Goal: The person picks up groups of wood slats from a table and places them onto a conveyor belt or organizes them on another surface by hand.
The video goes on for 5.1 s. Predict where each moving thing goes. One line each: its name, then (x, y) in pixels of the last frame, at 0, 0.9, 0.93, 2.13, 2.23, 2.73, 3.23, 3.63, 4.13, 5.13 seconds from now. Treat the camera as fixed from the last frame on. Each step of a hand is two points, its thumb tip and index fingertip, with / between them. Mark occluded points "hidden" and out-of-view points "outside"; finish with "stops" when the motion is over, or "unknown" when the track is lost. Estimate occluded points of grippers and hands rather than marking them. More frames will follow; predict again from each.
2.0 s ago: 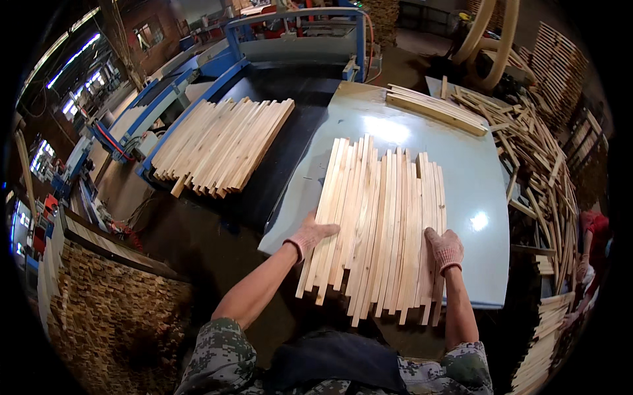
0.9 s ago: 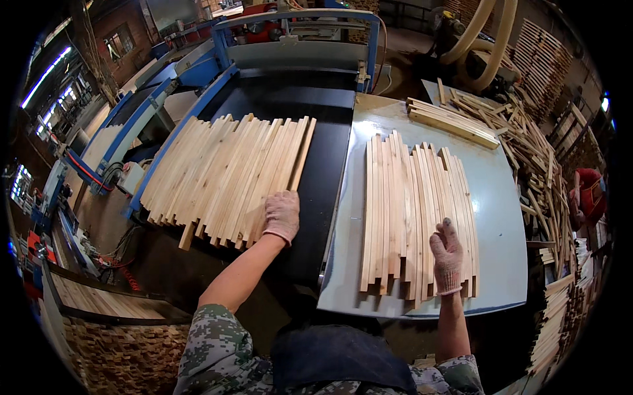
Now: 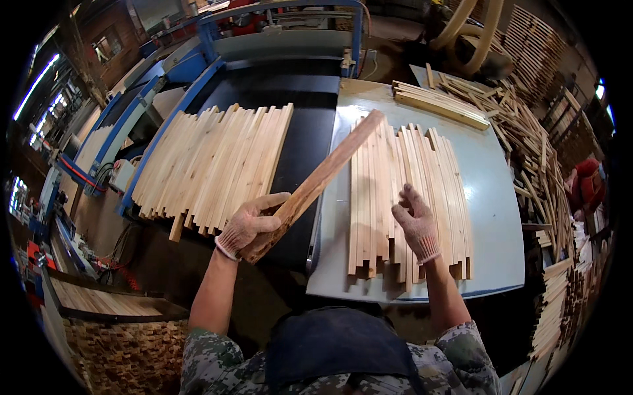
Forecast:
single brownish wood slat: (315, 186) (506, 95) (515, 92) hidden hidden hidden hidden hidden hidden hidden
large bunch of wood slats: (391, 200) (391, 200) (391, 200) (388, 201) (390, 201) (376, 195) (308, 175) (304, 173) (307, 174) (293, 171)
narrow bunch of wood slats: hidden hidden hidden hidden hidden hidden (343, 178) (346, 177) (354, 180) (383, 188)
left hand: (278, 223)/(288, 200) (331, 177)/(341, 180) (342, 178)/(351, 180) (355, 229)/(346, 203) (357, 231)/(347, 204) (345, 237)/(335, 207) (297, 225)/(284, 197) (299, 226)/(292, 196) (302, 224)/(295, 195) (296, 225)/(287, 198)
right hand: (395, 207)/(409, 186) (478, 166)/(475, 178) (484, 145)/(482, 160) (416, 285)/(440, 270) (414, 280)/(441, 264) (402, 230)/(417, 218) (333, 187)/(359, 169) (330, 171)/(356, 159) (338, 171)/(364, 155) (377, 181)/(390, 164)

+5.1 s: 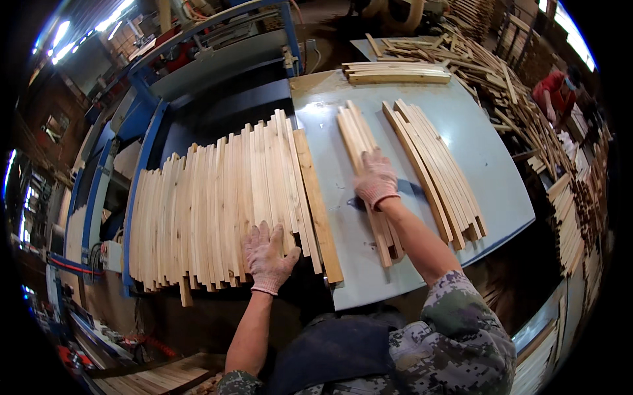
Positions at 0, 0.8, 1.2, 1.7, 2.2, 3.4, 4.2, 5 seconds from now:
large bunch of wood slats: (272, 193) (255, 109) stops
narrow bunch of wood slats: (369, 181) (368, 177) (368, 177) (365, 179) (374, 202) (356, 211) stops
small bunch of wood slats: (435, 170) (435, 170) (435, 170) (435, 170) (435, 170) (399, 194) stops
wide tan wood slat: (318, 205) (324, 203) (337, 194) (351, 174) (359, 196) hidden hidden hidden
left hand: (297, 249)/(277, 226) (152, 266)/(131, 262) (123, 259)/(105, 256) (115, 262)/(104, 259) (198, 303)/(197, 282) (358, 241)/(336, 217) (342, 256)/(338, 236) (327, 330)/(326, 323)
right hand: (360, 175)/(366, 153) (327, 205)/(330, 187) (348, 176)/(347, 183) (369, 191)/(370, 174) (372, 215)/(374, 200) (411, 195)/(418, 200) (450, 286)/(448, 276) (388, 364)/(382, 368)

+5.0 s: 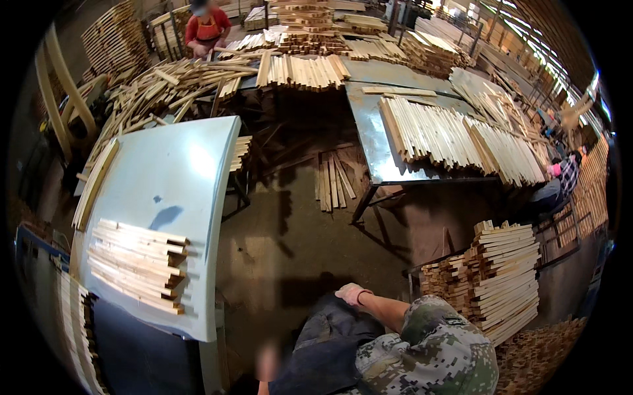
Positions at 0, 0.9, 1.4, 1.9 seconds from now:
left hand: (276, 344)/(271, 343) (279, 257)/(279, 263) (291, 215)/(286, 221) (322, 171)/(318, 173)
right hand: (336, 294)/(343, 299) (370, 255)/(370, 261) (383, 247)/(382, 255) (417, 193)/(416, 196)

